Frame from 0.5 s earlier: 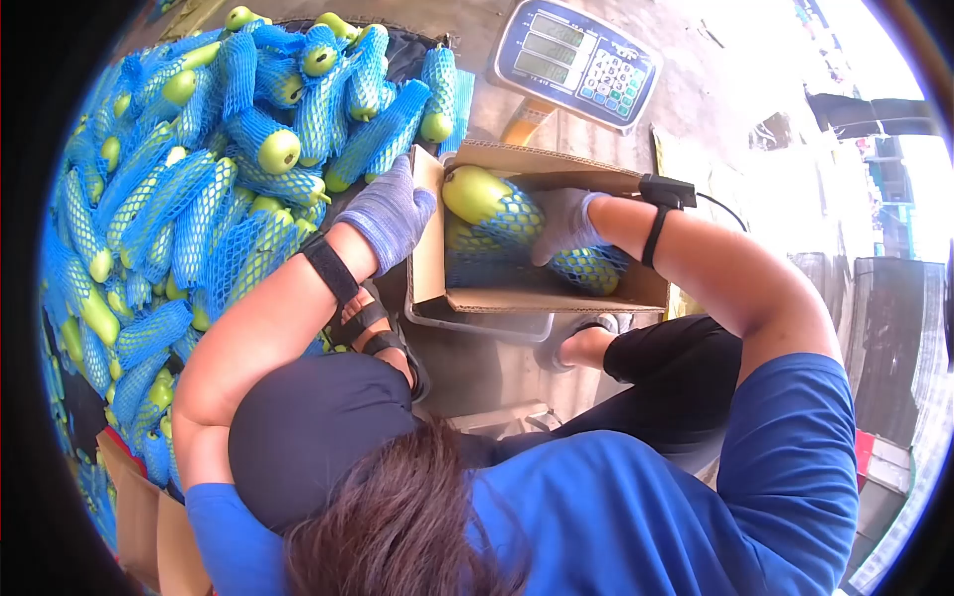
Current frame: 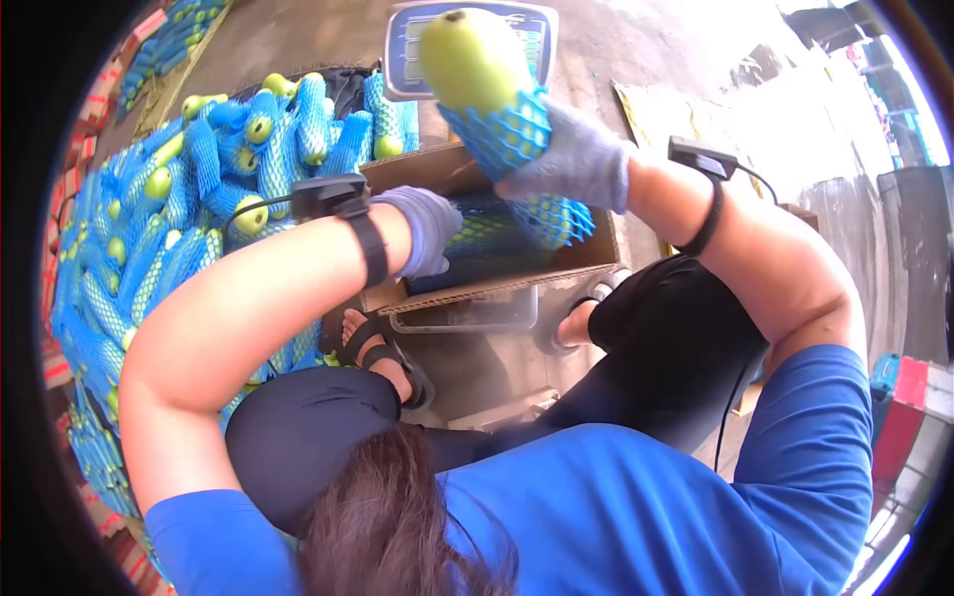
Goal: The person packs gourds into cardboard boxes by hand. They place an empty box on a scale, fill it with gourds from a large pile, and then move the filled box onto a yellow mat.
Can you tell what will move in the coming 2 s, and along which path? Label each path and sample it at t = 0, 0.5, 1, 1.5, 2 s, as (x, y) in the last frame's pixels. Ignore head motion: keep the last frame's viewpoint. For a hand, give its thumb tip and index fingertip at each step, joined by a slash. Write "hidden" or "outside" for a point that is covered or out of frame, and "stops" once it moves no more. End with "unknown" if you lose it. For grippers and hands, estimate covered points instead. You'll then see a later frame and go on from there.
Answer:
green gourd in blue foam net: (507, 131) (546, 135) (477, 203) (465, 227) (463, 226)
green gourd in blue foam net: (477, 234) (483, 229) (325, 267) (269, 286) (305, 303)
left hand: (435, 266)/(436, 224) (447, 251)/(464, 207) (250, 312)/(287, 224) (238, 346)/(227, 278) (275, 355)/(267, 291)
right hand: (504, 191)/(488, 128) (543, 191)/(538, 121) (493, 247)/(483, 194) (476, 251)/(485, 230) (472, 255)/(486, 225)

